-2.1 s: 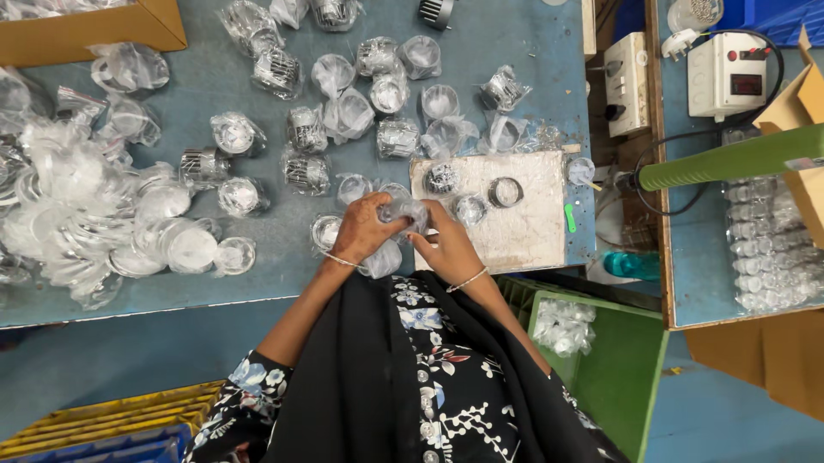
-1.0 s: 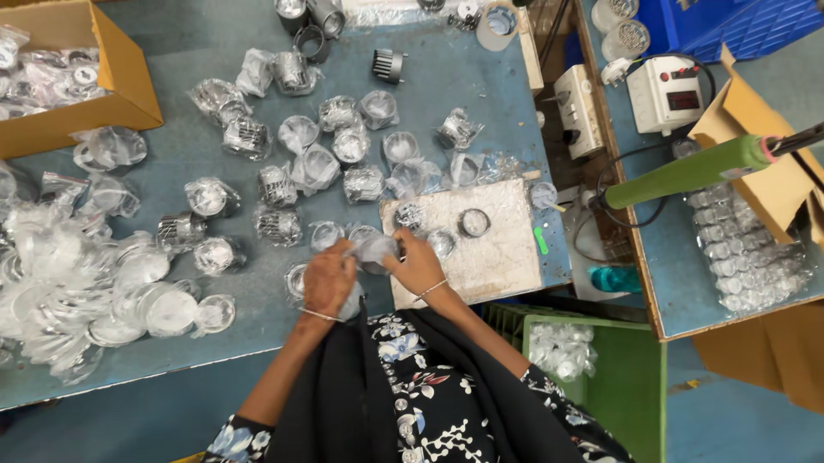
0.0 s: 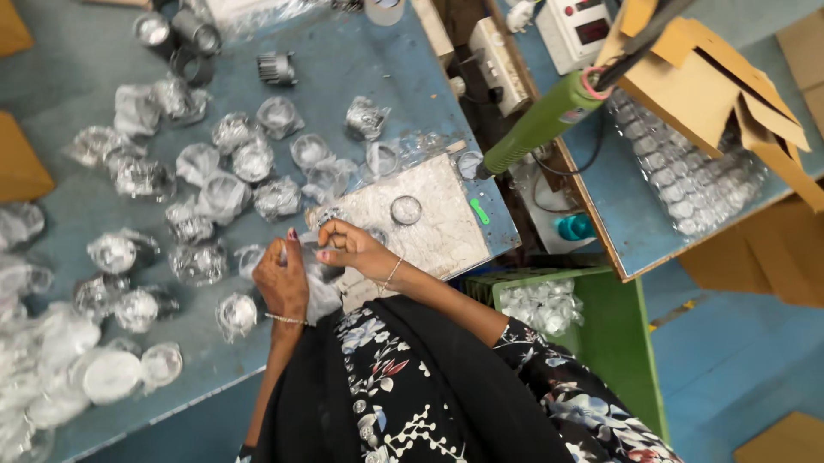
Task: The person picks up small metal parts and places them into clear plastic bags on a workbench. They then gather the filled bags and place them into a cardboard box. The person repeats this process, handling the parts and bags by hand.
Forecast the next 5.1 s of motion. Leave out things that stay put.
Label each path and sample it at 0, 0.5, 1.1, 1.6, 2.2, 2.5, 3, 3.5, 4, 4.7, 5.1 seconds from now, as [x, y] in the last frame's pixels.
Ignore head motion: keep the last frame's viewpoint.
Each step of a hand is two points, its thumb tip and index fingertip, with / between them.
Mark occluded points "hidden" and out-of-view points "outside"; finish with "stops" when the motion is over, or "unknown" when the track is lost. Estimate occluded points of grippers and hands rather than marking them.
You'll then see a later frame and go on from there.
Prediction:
bunch of clear plastic bags: [319, 296] [244, 299] [277, 325] [349, 290] [351, 292] [352, 291] [335, 301] [330, 299] [331, 311] [342, 301] [337, 290]
dark metal ring: [327, 262] [425, 176] [411, 181] stops
dark metal ring: [382, 158] [382, 158] [381, 155] [333, 224] [328, 227] [331, 228] [329, 239] [323, 230] [339, 249] [344, 247] [348, 253]
left hand: [295, 238]/[294, 262] [202, 281]/[200, 303] [246, 289]/[245, 289] [347, 234]/[336, 231] [336, 241]/[349, 236] [348, 242]/[352, 231] [337, 253]/[325, 246] [328, 248]/[318, 249] [337, 264]/[337, 247] [333, 257]/[339, 242] [326, 238]/[338, 231]
right hand: [324, 257]/[324, 245] [420, 187]/[419, 165] [378, 178]/[390, 159] [363, 253]/[366, 241] [360, 245]/[354, 227] [359, 242]/[359, 230] [374, 244]/[375, 244] [357, 237]/[363, 214] [368, 228]/[375, 227] [371, 209]/[363, 204] [363, 230]/[356, 240]

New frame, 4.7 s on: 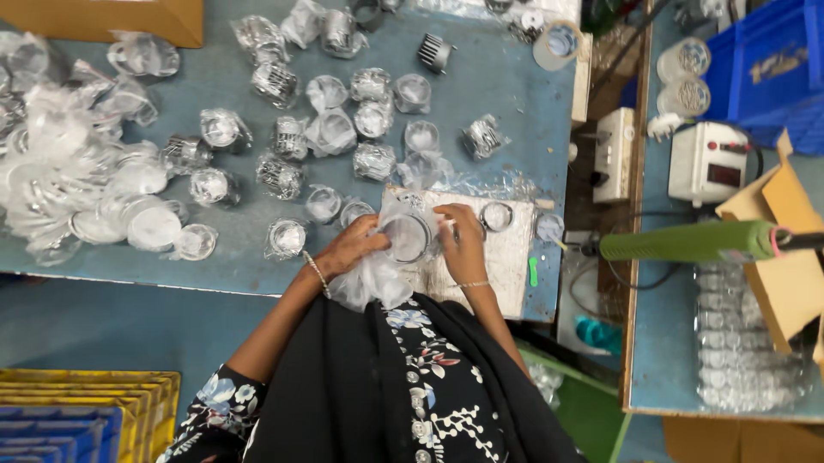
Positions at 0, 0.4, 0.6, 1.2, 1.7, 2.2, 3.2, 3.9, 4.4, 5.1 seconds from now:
bunch of clear plastic bags: [371, 280] [375, 269] [367, 272] [298, 224] [338, 250] [372, 263] [355, 269] [371, 270] [378, 276] [357, 264]
dark metal ring: [407, 238] [411, 246] [400, 256] [478, 186] [474, 190] [469, 196] stops
dark metal ring: [425, 171] [425, 171] [425, 171] [425, 171] [422, 162] [401, 196] [403, 215] [387, 207] [394, 211] [373, 207]
left hand: [387, 240]/[396, 229] [393, 220]/[404, 220] [383, 223]/[390, 216] [277, 200]/[275, 216] [337, 212]/[332, 201] [385, 206]/[378, 213] [387, 223]/[376, 225] [394, 217]/[381, 201] [398, 219]/[385, 200] [379, 213]/[372, 205]
right hand: [447, 219]/[442, 210] [431, 234]/[419, 237] [418, 248]/[414, 251] [454, 184]/[466, 179] [439, 163]/[449, 154] [419, 205]/[429, 203] [426, 209]/[418, 198] [418, 214]/[422, 194] [402, 228]/[406, 215] [406, 227]/[403, 206]

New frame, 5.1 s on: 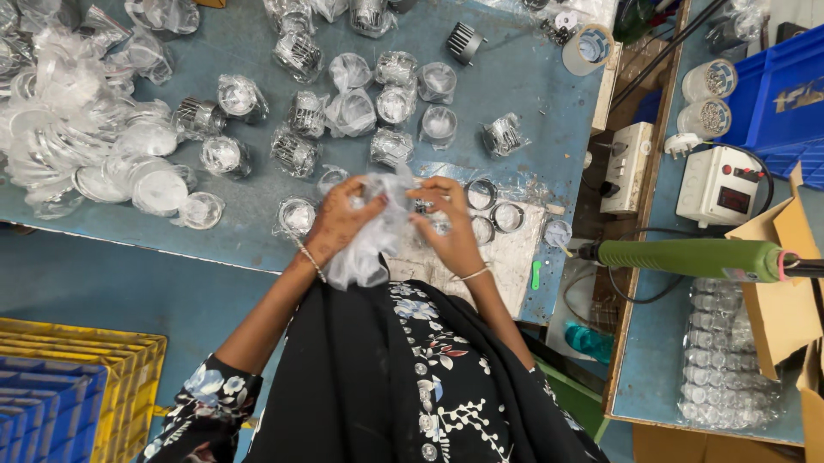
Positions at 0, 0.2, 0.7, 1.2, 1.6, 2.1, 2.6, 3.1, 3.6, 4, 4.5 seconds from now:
bunch of clear plastic bags: [362, 251] [376, 263] [325, 238] [364, 255] [340, 252] [371, 263] [359, 263] [357, 265] [351, 260] [364, 266] [369, 262]
dark metal ring: [385, 195] [400, 203] [337, 180] [383, 198] [355, 194] [393, 207] [385, 209] [388, 207] [374, 202] [413, 226] [422, 240]
left hand: [389, 202]/[382, 193] [402, 213]/[396, 194] [333, 181]/[327, 163] [378, 204]/[372, 180] [361, 195]/[351, 181] [396, 209]/[386, 192] [372, 214]/[369, 197] [382, 212]/[370, 191] [369, 208]/[365, 196] [387, 229]/[376, 223] [387, 227]/[373, 228]
right hand: [416, 220]/[415, 199] [411, 221]/[414, 206] [456, 197]/[458, 189] [407, 217]/[409, 208] [433, 214]/[432, 201] [404, 224]/[409, 215] [439, 193]/[443, 192] [418, 201]/[412, 208] [404, 230]/[413, 195] [398, 237]/[399, 217] [417, 254]/[416, 233]

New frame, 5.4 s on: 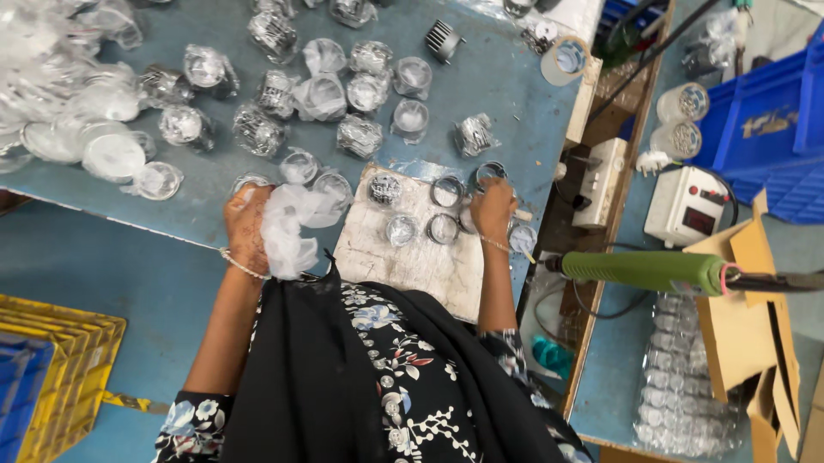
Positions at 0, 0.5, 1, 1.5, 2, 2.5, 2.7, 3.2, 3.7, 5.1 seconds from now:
bunch of clear plastic bags: [290, 229] [331, 200] [305, 191] [262, 203] [319, 204] [328, 186] [297, 180] [339, 179] [340, 169] [369, 177]
dark metal ring: [409, 118] [409, 118] [409, 118] [413, 115] [382, 187] [356, 179] [324, 159] [361, 178] [349, 178] [380, 181]
left hand: [273, 191]/[266, 198] [337, 196]/[350, 192] [305, 190]/[336, 179] [246, 172]/[259, 185] [348, 188]/[356, 190] [349, 181]/[342, 179] [320, 154]/[324, 162] [353, 184]/[344, 173] [349, 171]/[343, 168] [353, 178]/[343, 181]
right hand: [475, 188]/[477, 169] [318, 202]/[332, 178] [311, 201]/[302, 160] [401, 129]/[407, 113] [406, 177]/[392, 173] [358, 211]/[364, 191] [357, 226]/[357, 218] [354, 206]/[358, 184] [384, 183]/[385, 181] [414, 177]/[423, 190]

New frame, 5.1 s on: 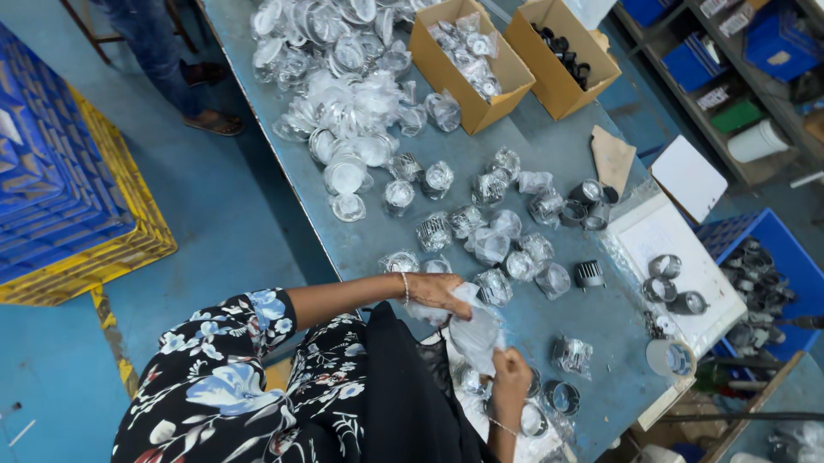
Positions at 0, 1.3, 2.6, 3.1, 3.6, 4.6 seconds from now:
bunch of clear plastic bags: [469, 322] [412, 269] [418, 326] [438, 340] [422, 334] [419, 240]
dark metal ring: [482, 334] [554, 373] [531, 340] stops
dark metal ring: [443, 311] [443, 311] [466, 317] [472, 332] [442, 326] [438, 236]
left hand: [465, 316]/[450, 309] [411, 237]/[411, 240] [448, 316]/[444, 315] [466, 331]/[454, 330] [438, 322]/[435, 321] [418, 217]/[421, 219]
right hand: [497, 349]/[497, 363] [540, 379]/[539, 375] [480, 344]/[491, 312] [466, 344]/[478, 339] [448, 329]/[459, 323] [585, 91]/[586, 84]

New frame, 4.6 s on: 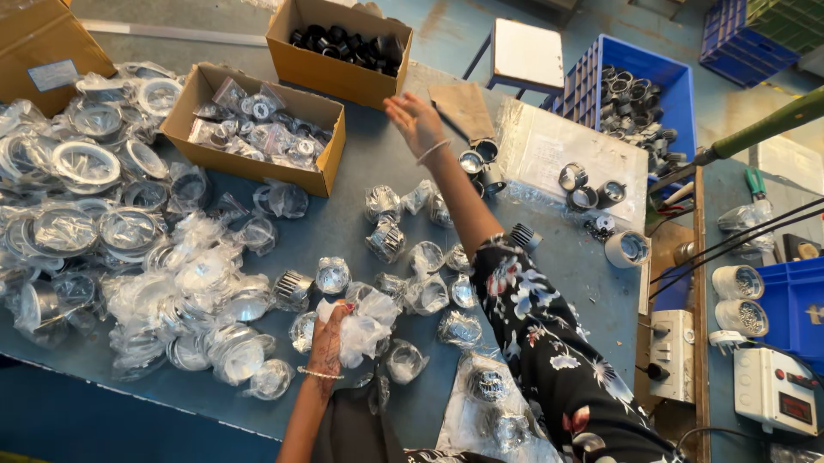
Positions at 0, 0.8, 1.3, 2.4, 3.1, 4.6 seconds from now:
bunch of clear plastic bags: [360, 324] [460, 420] outside outside outside outside
dark metal ring: [373, 306] [498, 402] [515, 459] [520, 462] outside [486, 449]
left hand: [342, 307]/[346, 301] [477, 397]/[471, 383] outside/[481, 459] outside/[501, 455] outside/[491, 458] [474, 449]/[469, 423]
right hand: [395, 89]/[390, 78] [509, 413]/[520, 387] outside/[510, 447] outside/[509, 438] outside/[501, 445] [493, 448]/[501, 436]

